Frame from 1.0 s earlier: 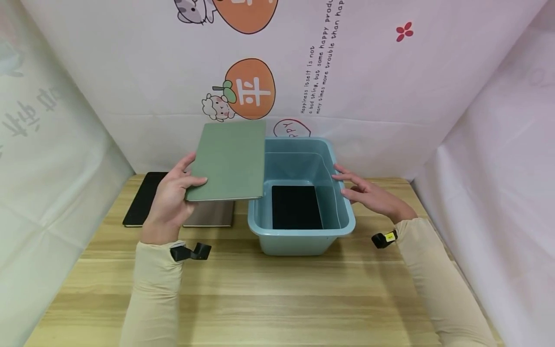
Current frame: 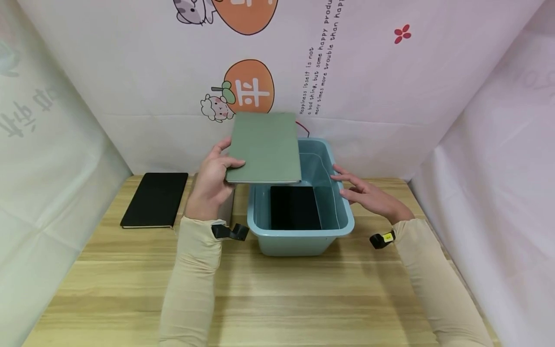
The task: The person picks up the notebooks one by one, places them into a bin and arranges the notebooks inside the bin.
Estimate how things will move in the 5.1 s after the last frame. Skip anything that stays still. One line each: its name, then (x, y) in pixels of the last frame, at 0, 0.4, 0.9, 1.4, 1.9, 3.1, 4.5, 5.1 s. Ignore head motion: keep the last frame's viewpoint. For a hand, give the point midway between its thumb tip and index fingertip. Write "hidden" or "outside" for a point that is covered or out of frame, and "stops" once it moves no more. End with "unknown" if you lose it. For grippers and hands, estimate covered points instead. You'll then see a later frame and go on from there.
green notebook: (265, 147) (274, 147) (284, 147) (292, 150) (295, 156) (301, 169) (288, 205) (288, 205)
left hand: (243, 149) (252, 146) (263, 147) (271, 149) (275, 153) (286, 156) (292, 152) (282, 137)

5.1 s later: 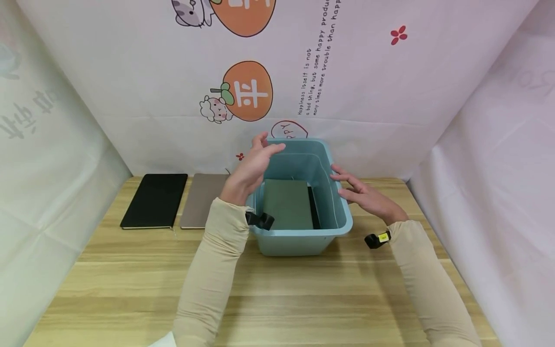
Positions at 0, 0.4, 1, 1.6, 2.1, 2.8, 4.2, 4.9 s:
left hand: (280, 138) (273, 128) (261, 130) (257, 135) (248, 138) (230, 147) (211, 185) (207, 199)

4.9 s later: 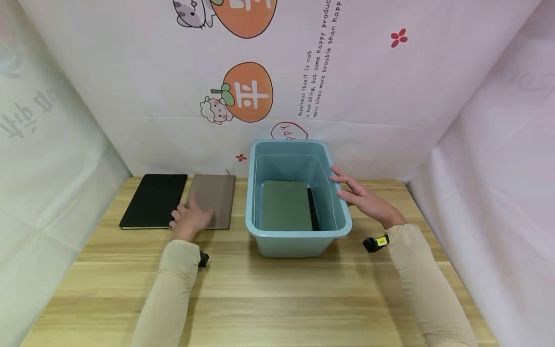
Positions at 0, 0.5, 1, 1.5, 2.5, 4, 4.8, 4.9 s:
gray-brown notebook: (210, 200) (210, 200) (209, 201) (208, 199) (211, 198) (202, 189) (200, 174) (199, 171)
left hand: (207, 199) (199, 213) (197, 214) (196, 212) (197, 201) (184, 188) (178, 177) (178, 175)

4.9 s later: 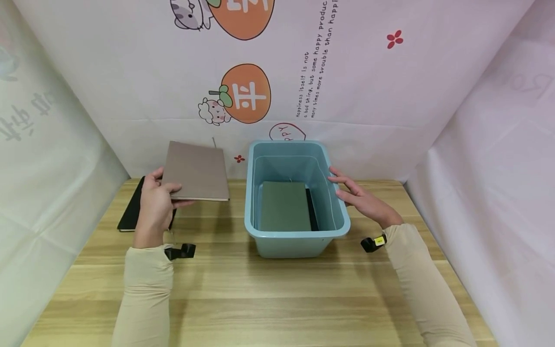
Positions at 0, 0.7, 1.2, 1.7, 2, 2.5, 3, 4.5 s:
gray-brown notebook: (197, 172) (201, 161) (209, 158) (217, 155) (224, 153) (234, 153) (247, 152) (280, 154)
left hand: (176, 176) (179, 166) (187, 162) (197, 158) (202, 156) (213, 153) (228, 152) (261, 151)

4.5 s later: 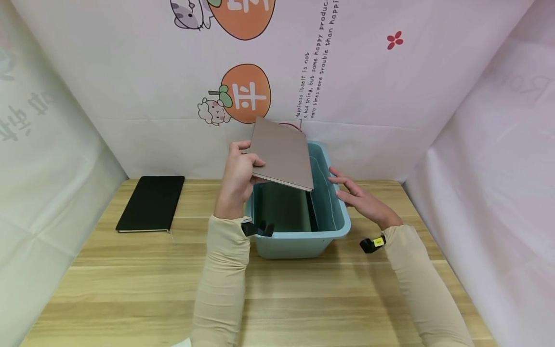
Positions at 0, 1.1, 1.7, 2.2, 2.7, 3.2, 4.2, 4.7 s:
gray-brown notebook: (281, 154) (293, 170) (299, 191) (292, 206) stops
left hand: (262, 151) (279, 159) (289, 166) (295, 168) (283, 154) (274, 146) unknown

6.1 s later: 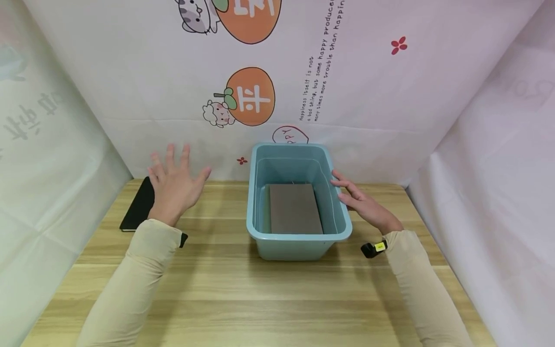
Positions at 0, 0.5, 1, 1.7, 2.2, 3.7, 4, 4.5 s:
black notebook: (142, 204) (142, 204) (142, 204) (142, 204) (142, 204) (163, 199) stops
left hand: (203, 154) (181, 159) (155, 170) (144, 187) (144, 196) (142, 215) (144, 218) (142, 213)

